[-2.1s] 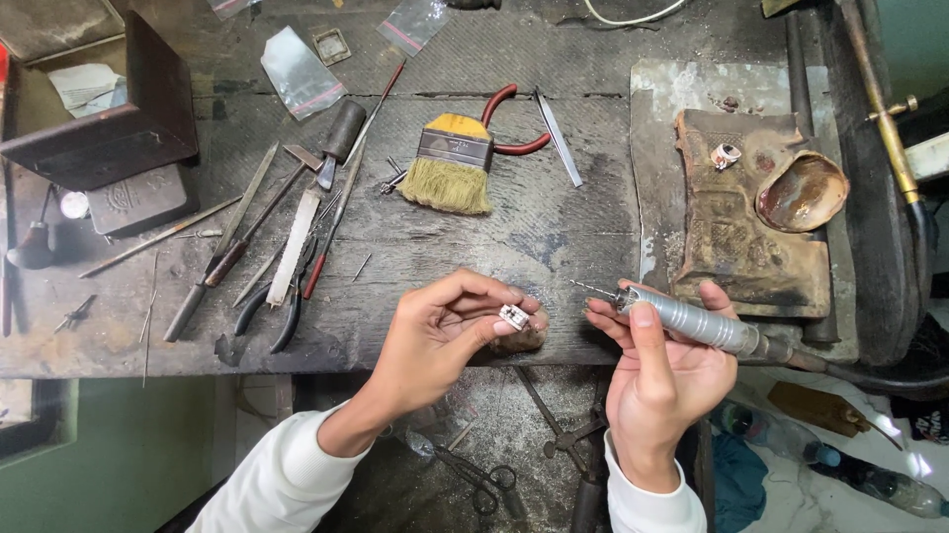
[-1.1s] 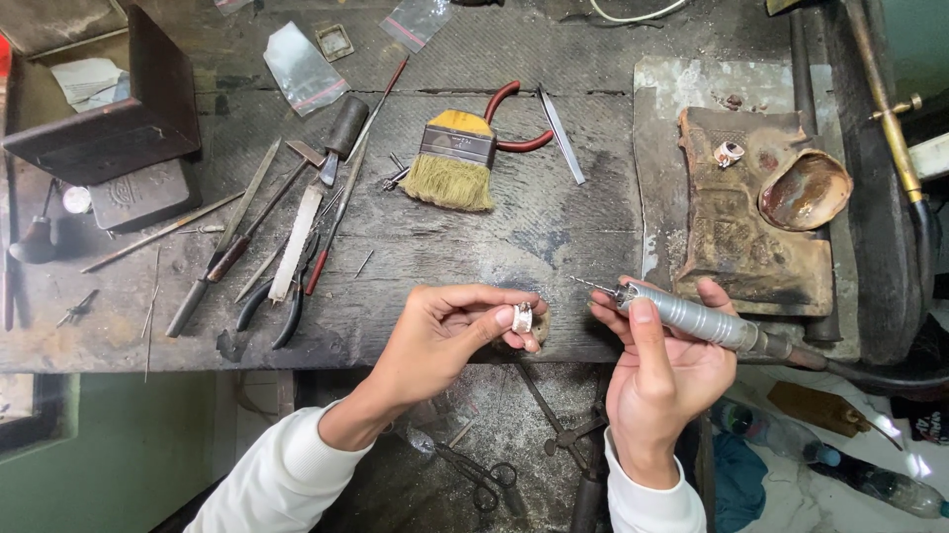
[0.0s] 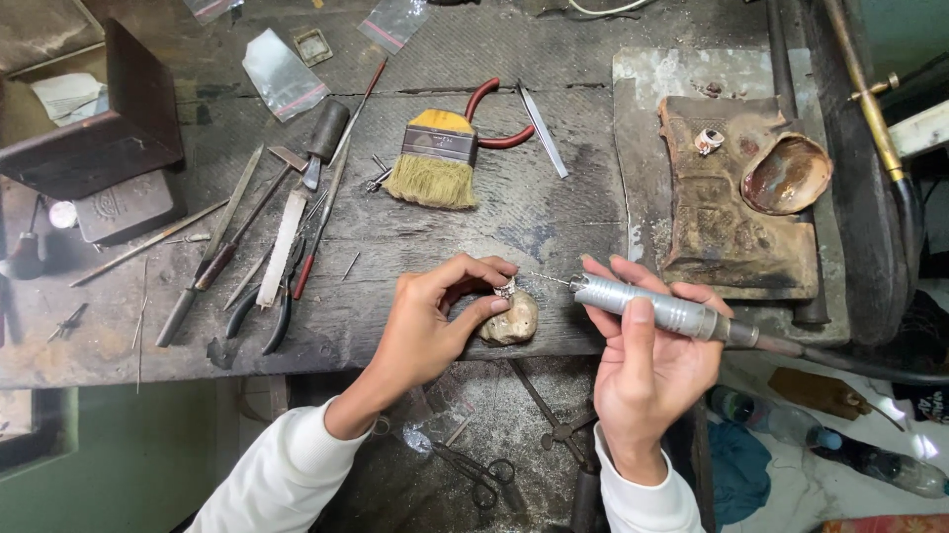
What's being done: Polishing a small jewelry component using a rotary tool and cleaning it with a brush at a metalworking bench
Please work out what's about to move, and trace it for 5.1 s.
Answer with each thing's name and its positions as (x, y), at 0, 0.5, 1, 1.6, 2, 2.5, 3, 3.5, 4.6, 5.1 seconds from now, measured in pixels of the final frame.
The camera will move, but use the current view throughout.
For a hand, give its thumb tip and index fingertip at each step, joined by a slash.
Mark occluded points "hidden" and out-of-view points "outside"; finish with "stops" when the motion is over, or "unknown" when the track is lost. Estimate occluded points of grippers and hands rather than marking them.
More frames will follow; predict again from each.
silver rotary tool handpiece: (660, 311) (635, 327) (626, 330) stops
right hand: (638, 302)/(676, 291) (606, 321)/(651, 309) (596, 321)/(639, 313) (592, 326)/(636, 318) (595, 324)/(637, 316) (595, 323)/(638, 317) (591, 326)/(637, 321) (566, 317)/(611, 308) (573, 313)/(615, 304) (567, 311)/(608, 299)

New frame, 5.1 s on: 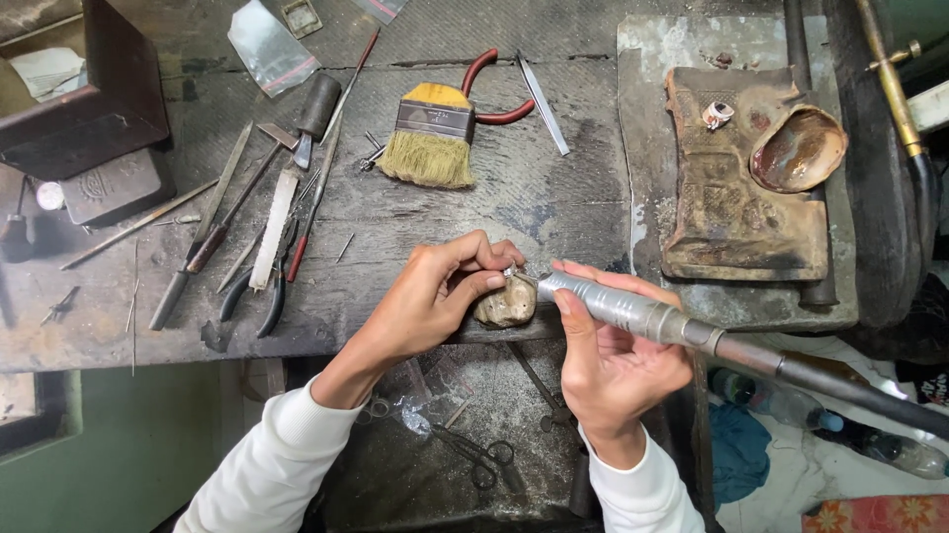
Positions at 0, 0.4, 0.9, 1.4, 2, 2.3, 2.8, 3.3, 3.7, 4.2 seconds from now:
small silver ring: (510, 272) (510, 272) (507, 268) (510, 268) (509, 270) (509, 272) (511, 270) (508, 268) (453, 265) (456, 271)
silver rotary tool handpiece: (621, 308) (621, 306) (631, 326) (619, 325) (613, 313) (612, 314) (615, 315) (695, 335) (685, 336) (678, 340)
left hand: (499, 276)/(485, 282) (500, 277)/(487, 283) (501, 274)/(502, 267) (497, 274)/(486, 279) (498, 275)/(480, 281) (498, 276)/(482, 282) (499, 276)/(488, 281) (496, 277)/(491, 275) (450, 303)/(466, 267) (459, 410)/(485, 386)
right hand: (565, 290)/(609, 278) (566, 291)/(607, 279) (590, 321)/(636, 306) (581, 318)/(624, 310) (561, 301)/(606, 284) (556, 297)/(595, 286) (553, 298)/(592, 280) (654, 327)/(713, 319) (648, 325)/(700, 316) (642, 330)/(693, 320)

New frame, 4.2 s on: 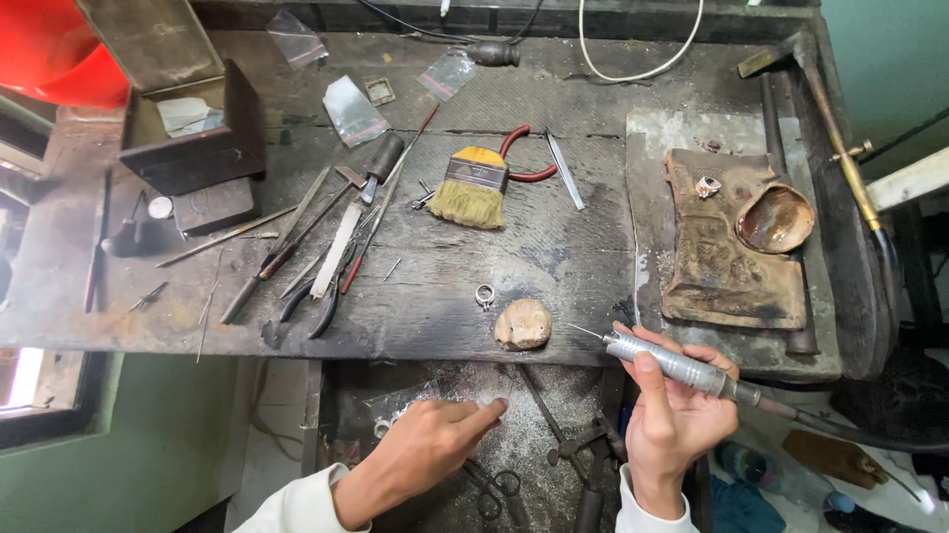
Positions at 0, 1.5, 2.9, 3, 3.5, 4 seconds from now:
small silver ring: (485, 296) (485, 296) (530, 302) stops
silver rotary tool handpiece: (672, 366) (617, 385) (660, 357) (654, 350) (634, 337) (624, 342)
flat white stick: (337, 250) (504, 363) (327, 235) stops
left hand: (475, 427)/(500, 405) (506, 387)/(508, 372) (528, 307)/(539, 292) (527, 308)/(532, 299) (528, 304)/(522, 307) (530, 300)/(511, 302)
right hand: (641, 356)/(685, 350) (592, 387)/(627, 369) (638, 350)/(670, 343) (630, 344)/(665, 337) (612, 332)/(650, 327) (591, 332)/(627, 325)

